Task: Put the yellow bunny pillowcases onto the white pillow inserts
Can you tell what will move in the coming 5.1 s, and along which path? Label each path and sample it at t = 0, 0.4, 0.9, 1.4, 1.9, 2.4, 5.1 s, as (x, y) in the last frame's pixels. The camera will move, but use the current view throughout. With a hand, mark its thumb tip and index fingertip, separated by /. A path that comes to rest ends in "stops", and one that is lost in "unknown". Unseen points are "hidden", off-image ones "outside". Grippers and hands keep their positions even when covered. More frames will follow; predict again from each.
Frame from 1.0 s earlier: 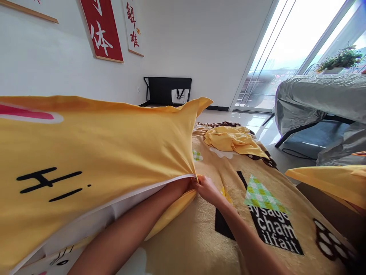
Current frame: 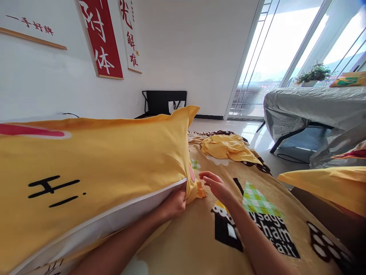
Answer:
pillow in yellow bunny pillowcase: (97, 183) (105, 173) (115, 187) (118, 186) (119, 186) (120, 188) hidden
left hand: (191, 197)/(198, 182) (194, 191)/(199, 190) (174, 169)/(171, 173) (204, 219)/(205, 208) (210, 210)/(207, 209) (212, 217)/(207, 215) unknown
right hand: (199, 181)/(195, 180) (188, 191)/(186, 186) (203, 201)/(202, 197) (211, 211)/(209, 206) unknown

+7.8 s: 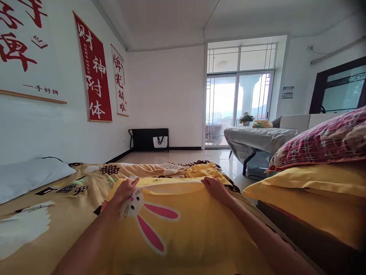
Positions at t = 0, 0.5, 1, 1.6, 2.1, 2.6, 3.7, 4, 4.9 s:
pillow in yellow bunny pillowcase: (170, 220) (158, 195) (150, 203) (147, 204) (151, 174) (154, 204) (156, 217) (157, 217) (154, 210)
left hand: (139, 178)/(133, 190) (96, 163)/(103, 178) (118, 218)/(111, 231) (93, 192)/(90, 202) (112, 205)/(110, 213) (113, 239)/(117, 240) (74, 179)/(62, 182) unknown
right hand: (203, 180)/(206, 187) (211, 160)/(217, 173) (200, 218)/(208, 217) (211, 170)/(211, 175) (203, 192)/(209, 200) (212, 224)/(213, 229) (233, 161)/(249, 169) (209, 163)/(209, 160) (177, 185)/(181, 181)

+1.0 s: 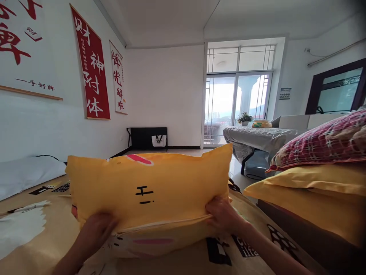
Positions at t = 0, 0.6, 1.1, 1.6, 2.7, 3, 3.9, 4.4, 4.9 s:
pillow in yellow bunny pillowcase: (152, 202) (150, 205) (152, 173) (155, 204) (159, 218) (159, 219) (158, 211) (156, 215) (155, 221)
left hand: (118, 219)/(110, 233) (91, 192)/(89, 203) (112, 205)/(109, 213) (113, 240)/(116, 241) (70, 178)/(57, 181) unknown
right hand: (203, 219)/(211, 217) (215, 169)/(215, 175) (207, 192)/(212, 200) (215, 224)/(216, 230) (239, 161)/(255, 169) (215, 162)/(213, 159) (181, 185)/(185, 181) (180, 175)/(176, 178) (174, 183)/(173, 191)

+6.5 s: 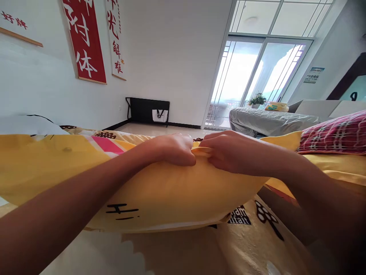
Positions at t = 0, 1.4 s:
pillow in yellow bunny pillowcase: (154, 187) (151, 173)
left hand: (188, 161)/(186, 161) (96, 144)/(92, 144)
right hand: (213, 156)/(209, 161) (237, 139)/(238, 143)

